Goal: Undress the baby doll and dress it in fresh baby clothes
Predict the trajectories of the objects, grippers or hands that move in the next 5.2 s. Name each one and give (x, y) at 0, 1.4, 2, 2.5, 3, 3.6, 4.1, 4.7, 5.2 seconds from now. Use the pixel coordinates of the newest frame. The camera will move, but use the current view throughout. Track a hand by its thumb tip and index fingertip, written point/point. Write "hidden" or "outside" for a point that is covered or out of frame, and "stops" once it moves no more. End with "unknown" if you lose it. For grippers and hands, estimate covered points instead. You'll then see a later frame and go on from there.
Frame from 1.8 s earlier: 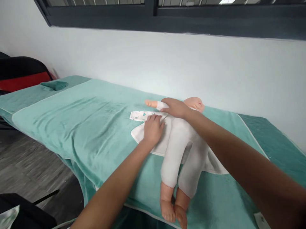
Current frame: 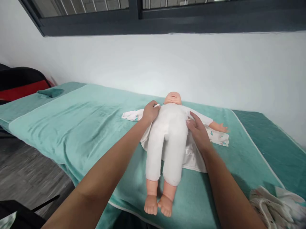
baby doll: (171, 124) (164, 127) (162, 124) (162, 126) (164, 129) stops
white printed baby shirt: (177, 135) (173, 133) (176, 134) (176, 130) (172, 125) (165, 121) (163, 122) stops
left hand: (159, 106)/(158, 108) (196, 123)/(199, 122) (187, 117)/(193, 116) (188, 118)/(189, 113) (177, 105)/(181, 105) (167, 123)/(168, 119) (165, 129)/(167, 124) (166, 130)/(169, 127) (166, 130)/(168, 127)
right hand: (187, 119)/(190, 112) (228, 124)/(233, 124) (203, 122)/(206, 128) (207, 117)/(199, 116) (182, 134)/(180, 120) (177, 130)/(178, 136) unknown

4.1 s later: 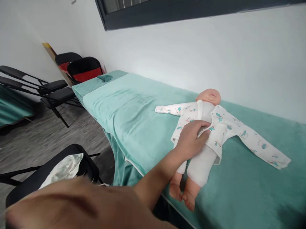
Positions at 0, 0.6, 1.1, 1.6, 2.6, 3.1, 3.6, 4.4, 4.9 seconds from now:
left hand: (209, 130)/(212, 126) (209, 131)/(213, 129) (209, 131)/(212, 129) (208, 131)/(213, 130) (205, 103)/(209, 102) (207, 101)/(210, 102) (188, 114)/(191, 114) (191, 141)/(200, 139) (189, 121)/(187, 115)

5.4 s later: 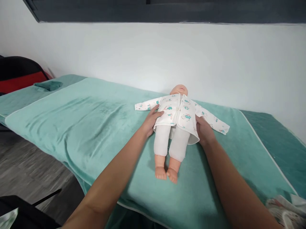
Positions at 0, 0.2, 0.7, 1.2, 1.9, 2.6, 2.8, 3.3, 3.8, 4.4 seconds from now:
white printed baby pants: (288, 215) (288, 215) (288, 215) (288, 215) (288, 215) (262, 208) (209, 187) (150, 160) (142, 186) (152, 167)
left hand: (163, 112)/(158, 104) (148, 108)/(141, 104) (138, 105)/(136, 103) (135, 105)/(133, 103) (144, 128)/(145, 125) (153, 161)/(155, 155) (156, 168)/(161, 158) unknown

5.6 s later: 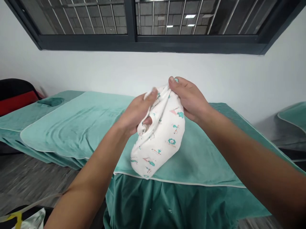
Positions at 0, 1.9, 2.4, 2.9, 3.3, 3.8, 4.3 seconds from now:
white printed baby pants: (160, 132) (157, 133) (157, 131) (157, 131) (161, 131) (161, 140) (164, 153)
left hand: (165, 94)/(161, 102) (162, 114)/(165, 115) (159, 111)/(163, 108) (165, 117)/(165, 116) (164, 119)/(164, 119) (170, 127)/(165, 131) (174, 138)/(172, 142)
right hand: (167, 76)/(167, 91) (163, 116)/(157, 118) (168, 113)/(154, 116) (164, 125)/(161, 128) (172, 111)/(177, 124) (170, 133)/(167, 131) (172, 141)/(170, 137)

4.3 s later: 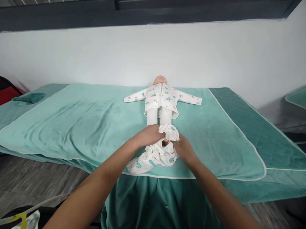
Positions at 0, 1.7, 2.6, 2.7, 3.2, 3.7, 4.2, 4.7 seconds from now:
white printed baby pants: (158, 153) (156, 129) (155, 120) (155, 121) (156, 121) stops
left hand: (169, 134)/(168, 138) (155, 113)/(155, 116) (156, 99)/(153, 104) (157, 98)/(154, 104) (157, 105)/(159, 109) (158, 103)/(152, 110) (156, 109)/(156, 111) (158, 117)/(158, 117)

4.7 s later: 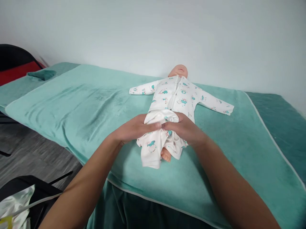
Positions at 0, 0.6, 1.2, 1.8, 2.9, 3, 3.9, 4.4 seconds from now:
white printed baby pants: (159, 135) (161, 131) (162, 129) (158, 143) (152, 146) (151, 144) (154, 130) (164, 132)
left hand: (162, 127)/(162, 125) (162, 110)/(164, 117) (154, 111)/(158, 117) (158, 140)/(160, 132) (143, 146)/(146, 146) (143, 144)/(145, 141) (146, 112)/(141, 119) (141, 113)/(146, 119)
right hand: (159, 126)/(158, 125) (160, 126)/(157, 123) (159, 130)/(152, 123) (160, 135)/(156, 131) (155, 143)/(161, 143) unknown

